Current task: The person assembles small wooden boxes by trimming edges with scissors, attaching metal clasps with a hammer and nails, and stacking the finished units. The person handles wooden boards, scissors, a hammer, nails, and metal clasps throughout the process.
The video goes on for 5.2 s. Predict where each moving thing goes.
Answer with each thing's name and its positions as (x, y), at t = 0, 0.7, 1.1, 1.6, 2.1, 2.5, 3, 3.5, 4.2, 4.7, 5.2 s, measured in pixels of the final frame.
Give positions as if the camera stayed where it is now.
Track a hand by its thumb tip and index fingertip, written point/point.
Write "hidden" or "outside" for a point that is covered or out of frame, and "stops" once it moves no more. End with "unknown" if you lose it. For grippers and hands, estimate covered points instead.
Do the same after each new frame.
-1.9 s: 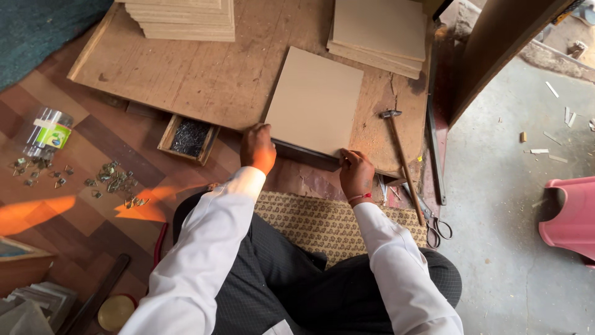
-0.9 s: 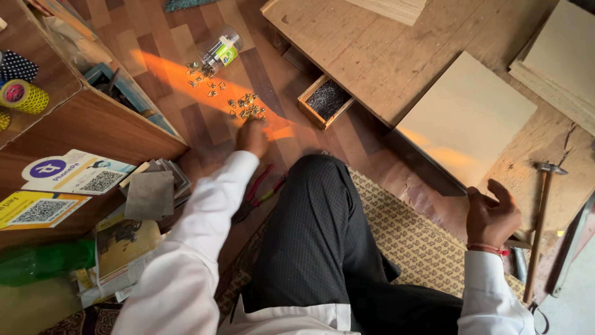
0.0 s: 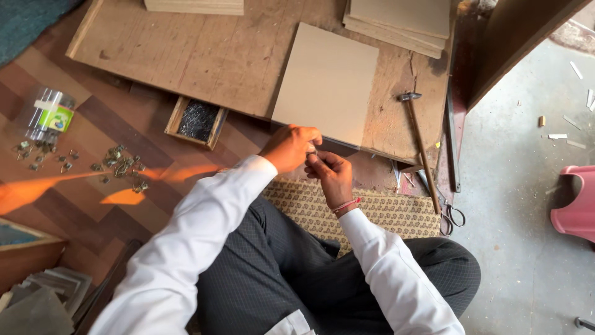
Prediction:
small metal clasp: (311, 154) (321, 135) (323, 134) (324, 134) (322, 133) (322, 134) (322, 132) (322, 133) (320, 132) (317, 135) (316, 136)
left hand: (310, 145)/(313, 141) (319, 129)/(319, 128) (320, 128)/(320, 128) (318, 126)/(318, 127) (247, 103)/(241, 101) (202, 135)/(206, 130) (201, 132)/(207, 130) (210, 112)/(209, 108) (319, 124)/(323, 123) (314, 127)/(318, 128) (318, 130)/(318, 129)
right hand: (312, 157)/(309, 155) (325, 138)/(318, 142) (325, 139)/(318, 141) (326, 137)/(318, 141) (324, 130)/(320, 141) (323, 132)/(320, 142) (324, 131)/(318, 140) (323, 132)/(320, 140) (323, 131)/(317, 142) (322, 135)/(316, 141) (320, 136)/(315, 140)

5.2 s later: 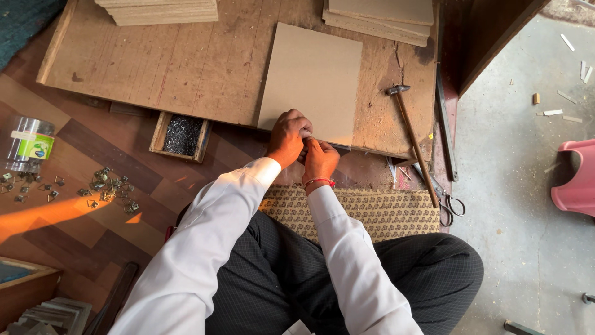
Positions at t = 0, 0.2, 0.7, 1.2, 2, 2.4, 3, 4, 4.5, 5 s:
wooden-handled hammer: (415, 141) (415, 141) (415, 141) (415, 141) (415, 141) (414, 134) (341, 170) (342, 167) (341, 162) (337, 174)
right hand: (310, 136)/(305, 141) (310, 137)/(305, 141) (311, 137)/(305, 140) (314, 137)/(308, 142) (314, 147)/(311, 133) (410, 148)/(419, 147) (344, 200)/(348, 187) (346, 204)/(354, 183) stops

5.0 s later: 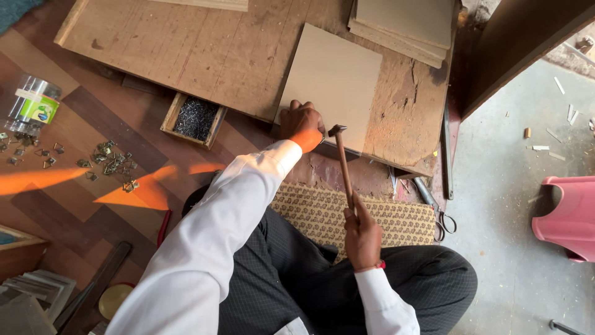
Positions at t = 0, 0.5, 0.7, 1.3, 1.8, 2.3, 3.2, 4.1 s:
wooden-handled hammer: (346, 179) (359, 171) (351, 168) (359, 173) (371, 193) stops
left hand: (316, 133)/(320, 135) (316, 134)/(319, 136) (313, 133)/(320, 135) (312, 133)/(319, 124) (195, 124)/(195, 116) (191, 131)/(197, 124) (287, 121)/(289, 121) (314, 131)/(319, 133)
right hand: (348, 210)/(356, 190) (354, 210)/(365, 190) (347, 207)/(356, 188) (349, 209)/(359, 192) (366, 201)/(361, 191) (363, 201)/(357, 191) (359, 200)/(353, 190) (356, 205)/(353, 196)

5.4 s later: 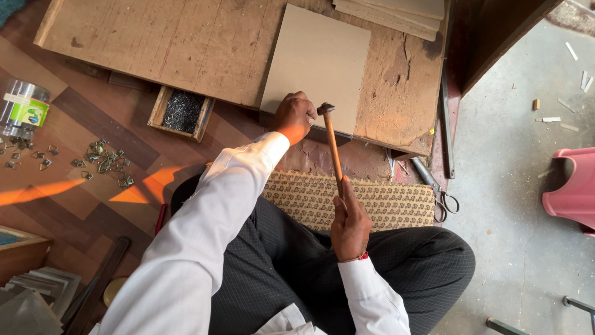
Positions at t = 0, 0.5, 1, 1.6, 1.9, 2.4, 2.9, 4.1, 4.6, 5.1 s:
tan fibreboard panel: (316, 70) (316, 70) (316, 70) (316, 70) (316, 70) (316, 70) (317, 73) (305, 74) (322, 89) (317, 81)
wooden-handled hammer: (337, 166) (342, 165) (342, 169) (338, 161) (333, 168) (339, 169) (323, 175) (373, 172) (376, 179) (385, 178)
left hand: (307, 116)/(312, 117) (308, 119)/(310, 118) (303, 114)/(304, 109) (300, 113)/(306, 105) (303, 112)/(310, 109) (297, 118)/(292, 122) (303, 113)/(298, 125) (297, 119)/(300, 120) (315, 120)/(310, 113) unknown
right hand: (337, 200)/(345, 179) (339, 201)/(348, 181) (339, 196)/(350, 178) (345, 193)/(353, 173) (347, 197)/(352, 176) (338, 198)/(348, 179) (333, 200)/(341, 177) (350, 198)/(359, 184) (336, 192)/(348, 182) (343, 192)/(355, 181)

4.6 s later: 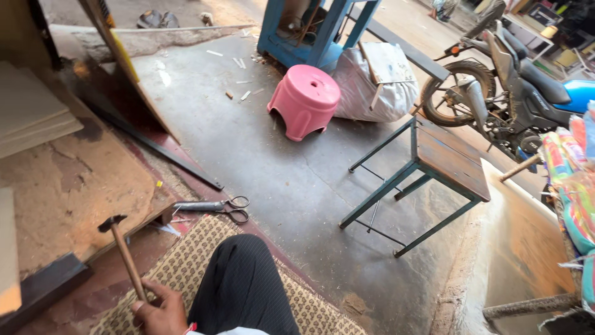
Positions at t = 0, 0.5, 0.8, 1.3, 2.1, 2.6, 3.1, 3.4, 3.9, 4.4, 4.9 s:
tan fibreboard panel: (6, 251) outside outside outside outside outside outside outside (16, 231) outside (23, 213)
wooden-handled hammer: (131, 270) (134, 261) (73, 289) outside outside outside (68, 306) (57, 309) outside stops
right hand: (136, 305)/(143, 281) (143, 297)/(147, 274) (142, 297)/(141, 275) (119, 327)/(109, 302) (113, 323)/(95, 308) (113, 322)/(96, 306) (144, 275)/(137, 267) (132, 273)/(140, 253) (75, 242)/(84, 249) (96, 212)/(76, 230) (68, 188)/(59, 191)

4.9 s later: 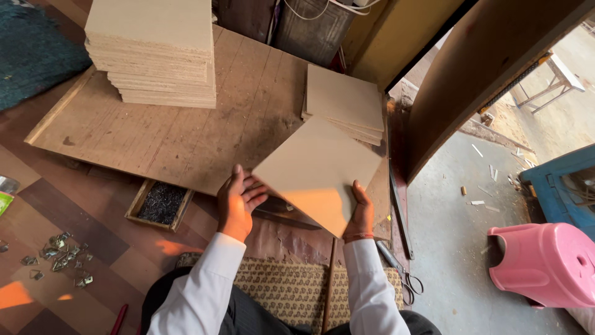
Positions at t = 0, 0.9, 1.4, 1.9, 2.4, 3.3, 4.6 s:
tan fibreboard panel: (321, 173) (345, 91) stops
tan fibreboard panel: (151, 20) (151, 20) (151, 20) (151, 2) (162, 2) (299, 165) (330, 169)
wooden-handled hammer: (330, 274) (330, 274) (332, 238) (344, 224) (342, 231) (374, 230) (374, 230)
left hand: (240, 170)/(254, 173) (258, 179)/(261, 179) (190, 100)/(170, 90) (142, 33)/(78, 15) (137, 37)/(119, 41) (273, 204)/(277, 198) (305, 155)/(289, 102)
right hand: (357, 183)/(349, 179) (339, 182)/(338, 178) (331, 256)/(335, 247) (340, 234)/(350, 235) (339, 229)/(350, 227) (327, 226)/(329, 206) (403, 283)/(410, 277)

